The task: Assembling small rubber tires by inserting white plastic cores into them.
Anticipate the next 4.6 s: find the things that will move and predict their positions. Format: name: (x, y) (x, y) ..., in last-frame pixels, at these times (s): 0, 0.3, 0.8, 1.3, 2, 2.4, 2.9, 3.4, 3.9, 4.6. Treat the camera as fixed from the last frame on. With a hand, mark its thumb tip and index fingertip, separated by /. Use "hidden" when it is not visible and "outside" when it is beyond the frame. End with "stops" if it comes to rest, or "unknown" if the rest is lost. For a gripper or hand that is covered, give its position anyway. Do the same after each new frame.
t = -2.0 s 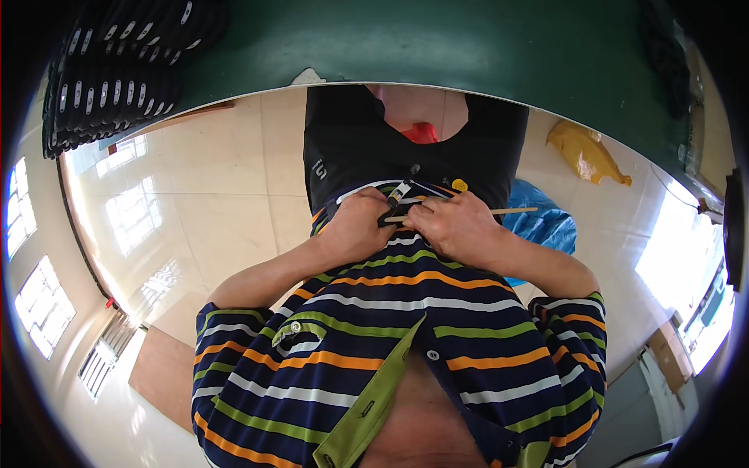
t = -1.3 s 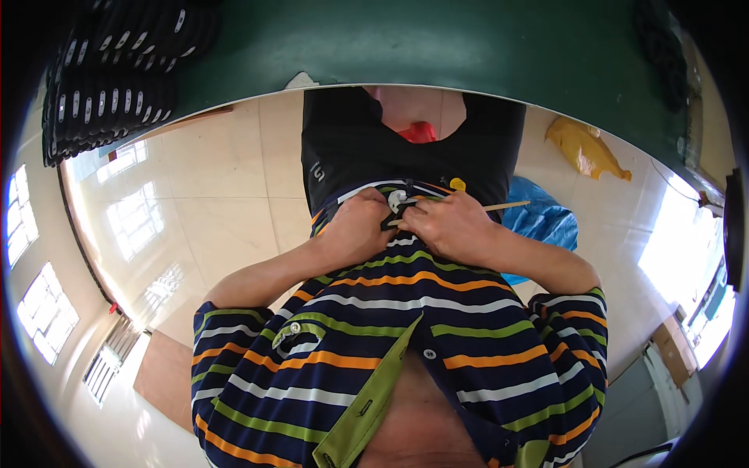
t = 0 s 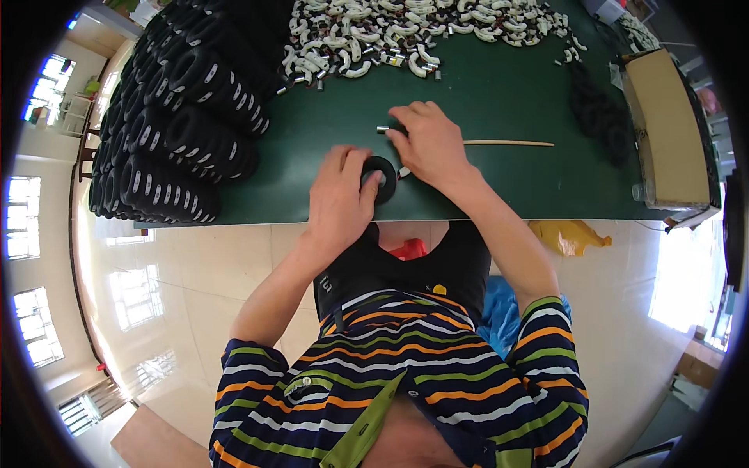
wooden stick: (495, 142) (495, 142) (495, 142) (495, 142) (495, 142) (495, 142) (485, 180) (429, 276) (439, 305) (442, 312)
black rubber tire: (376, 179) (382, 178) (374, 194) (377, 217) (387, 242) (390, 243) (386, 268) (378, 282) (382, 311) (386, 320)
curved white plastic core: (404, 168) (397, 139) (406, 188) (404, 205) (403, 211) (403, 215) (392, 242) (391, 258) (388, 292) (391, 302)
left hand: (379, 178)/(367, 160) (375, 171)/(370, 153) (376, 186)/(375, 173) (382, 201)/(382, 193) (392, 232)/(388, 221) (397, 244)/(392, 235) (391, 273)/(398, 266) (388, 287)/(393, 277) (382, 317)/(384, 309) (388, 329)/(381, 323)
right hand: (394, 134)/(396, 123) (397, 143)/(394, 132) (413, 196)/(410, 187) (412, 210)/(409, 197) (408, 227)/(407, 217) (421, 219)/(416, 206) (463, 170)/(466, 165) (412, 282)/(415, 276) (405, 315)/(415, 312) (407, 327)/(411, 320)

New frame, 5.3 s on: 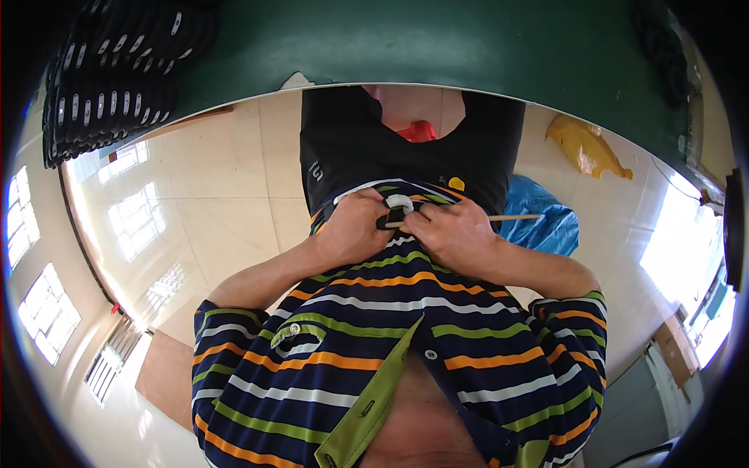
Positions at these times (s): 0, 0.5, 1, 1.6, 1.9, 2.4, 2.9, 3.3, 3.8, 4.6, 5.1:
wooden stick: (463, 220) (464, 213) (463, 195) (546, 4) outside stops
black rubber tire: (390, 220) (390, 217) (384, 203) (356, 32) (358, 35) (373, 45) (385, 45) (383, 38) (392, 52) (407, 85) (423, 106)
curved white plastic core: (400, 202) (402, 199) (396, 181) (368, 3) (410, 21) (418, 16) (431, 26) (427, 36) (423, 42) (421, 70) (431, 77)
left hand: (390, 227)/(382, 224) (389, 225)/(382, 220) (389, 213)/(388, 203) (381, 46)/(354, 34) (383, 58)/(363, 31) (384, 30)/(379, 19) (390, 26)/(393, 19) (392, 26)/(397, 16) (400, 41)/(397, 32) (389, 54)/(404, 69) (411, 58)/(406, 81)
right hand: (411, 231)/(418, 224) (418, 228)/(413, 220) (410, 210)/(415, 206) (500, 8)/outside (440, 25)/(442, 11) (421, 24)/(424, 16) (436, 33)/(436, 23) (434, 51)/(435, 30) (430, 55)/(431, 38) (424, 43)/(437, 69) (428, 69)/(442, 100)

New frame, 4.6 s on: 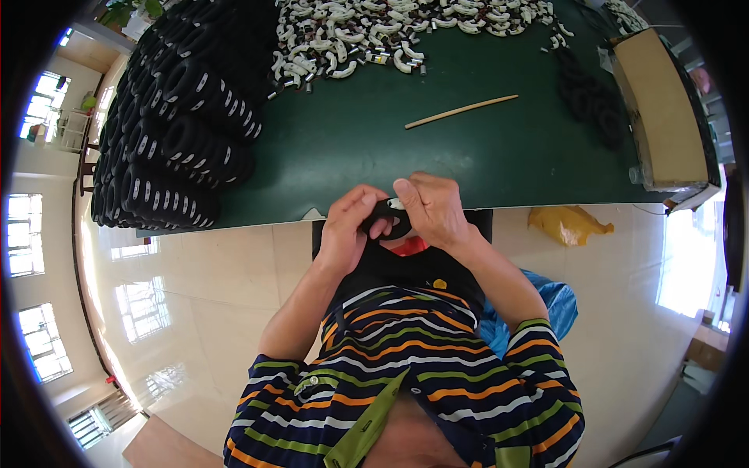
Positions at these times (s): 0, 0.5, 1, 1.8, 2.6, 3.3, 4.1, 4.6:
black rubber tire: (387, 215) (399, 229) (401, 222) (405, 239) (402, 232) (404, 284) (396, 304) (403, 307)
curved white plastic core: (396, 204) (402, 208) (408, 213) (410, 234) (406, 221) (405, 279) (401, 299) (399, 303)
left hand: (374, 195)/(385, 203) (388, 196)/(388, 212) (389, 189)/(387, 212) (396, 214)/(397, 234) (381, 204)/(399, 226) (405, 285)/(410, 274) (399, 304)/(400, 300) (398, 306)/(396, 304)
right hand: (395, 186)/(407, 200) (399, 203)/(412, 222) (411, 190)/(415, 209) (409, 205)/(416, 226) (418, 218)/(408, 222) (413, 254)/(398, 262) (407, 269)/(393, 287) (424, 267)/(407, 288)

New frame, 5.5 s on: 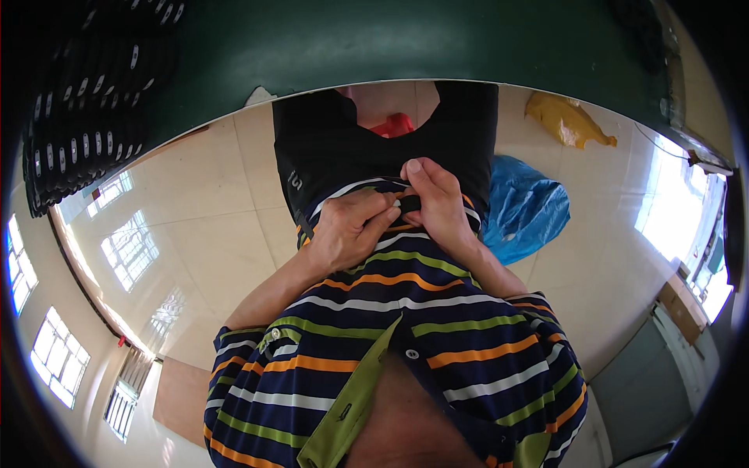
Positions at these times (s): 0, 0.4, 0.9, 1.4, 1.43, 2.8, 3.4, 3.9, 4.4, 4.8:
black rubber tire: (403, 206) (404, 208) (407, 209) (404, 210) (405, 209) (394, 129) (389, 124) (391, 114) (384, 117) (381, 119)
curved white plastic core: (396, 204) (401, 205) (402, 208) hidden hidden (382, 139) (389, 137) (392, 126) (394, 129) (384, 133)
left hand: (393, 212)/(391, 203) (395, 207)/(395, 208) (399, 212)/(396, 217) (399, 209)/(395, 214) (399, 208)/(395, 213) (375, 147)/(381, 132) (388, 157)/(385, 129) (392, 143)/(383, 122) (383, 140)/(381, 140) (376, 140)/(368, 141)
right hand: (412, 161)/(401, 180) (402, 167)/(398, 175) (409, 168)/(405, 173) (409, 169)/(403, 170) (409, 168)/(402, 170) (388, 154)/(395, 152) (398, 139)/(399, 145) (401, 136)/(398, 133) (398, 143)/(397, 126) (390, 149)/(395, 131)

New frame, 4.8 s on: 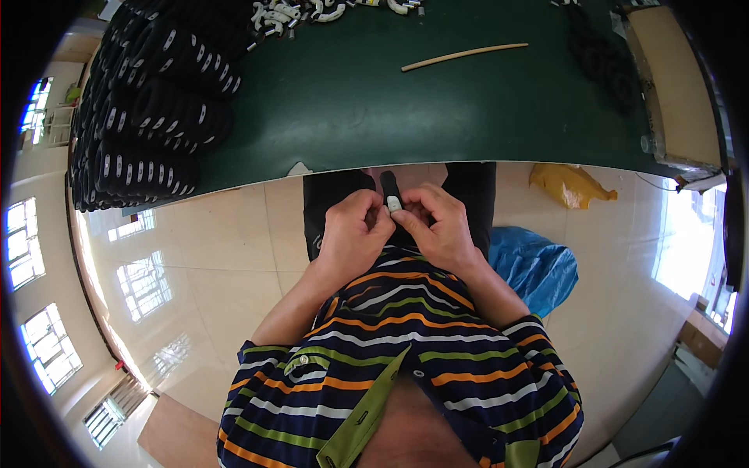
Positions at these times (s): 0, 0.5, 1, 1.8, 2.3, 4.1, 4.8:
black rubber tire: (391, 193) (397, 184) (393, 137) (413, 135) (418, 138) (404, 139) (398, 135)
curved white plastic core: (393, 204) (407, 190) (411, 130) (421, 144) (426, 140) (406, 146) (394, 126)
left hand: (387, 210)/(381, 210) (363, 174)/(371, 140) (390, 143)/(388, 122) (399, 109)/(406, 82) (404, 106)/(403, 79) (389, 98)/(386, 68) (398, 137)/(396, 117)
right hand: (397, 217)/(402, 203) (413, 193)/(415, 177) (405, 89)/(399, 102) (414, 105)/(402, 96) (418, 93)/(406, 95) (400, 100)/(394, 101) (408, 126)/(405, 116)

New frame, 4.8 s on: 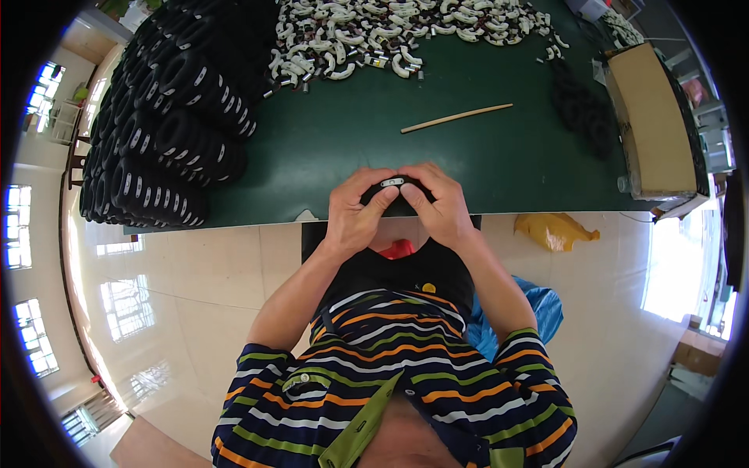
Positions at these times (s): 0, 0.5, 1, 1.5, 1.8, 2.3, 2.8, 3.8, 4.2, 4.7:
black rubber tire: (396, 191) (393, 191) (393, 205) (397, 201) (343, 140) (165, 125) (161, 131) hidden hidden hidden
curved white plastic core: (392, 183) (386, 183) (401, 201) (406, 196) (348, 137) hidden hidden hidden hidden hidden
black rubber tire: hidden hidden hidden hidden hidden hidden hidden (568, 109) (476, 135) (389, 179)
left hand: (395, 193)/(394, 174) (388, 194)/(389, 178) (389, 211)/(390, 189) (388, 209)/(392, 187) (326, 174)/(321, 158) (326, 173)/(324, 165) (327, 177)/(325, 168) (313, 173)/(314, 168) (334, 175)/(333, 163) (382, 180)/(383, 157)
right hand: (404, 184)/(402, 174) (400, 196)/(400, 176) (415, 212)/(413, 189) (406, 206)/(404, 188) (350, 155)/(345, 130) (183, 132)/(172, 119) (179, 139)/(167, 125) (560, 114)/(569, 114) (489, 151)/(483, 143) (407, 194)/(401, 170)

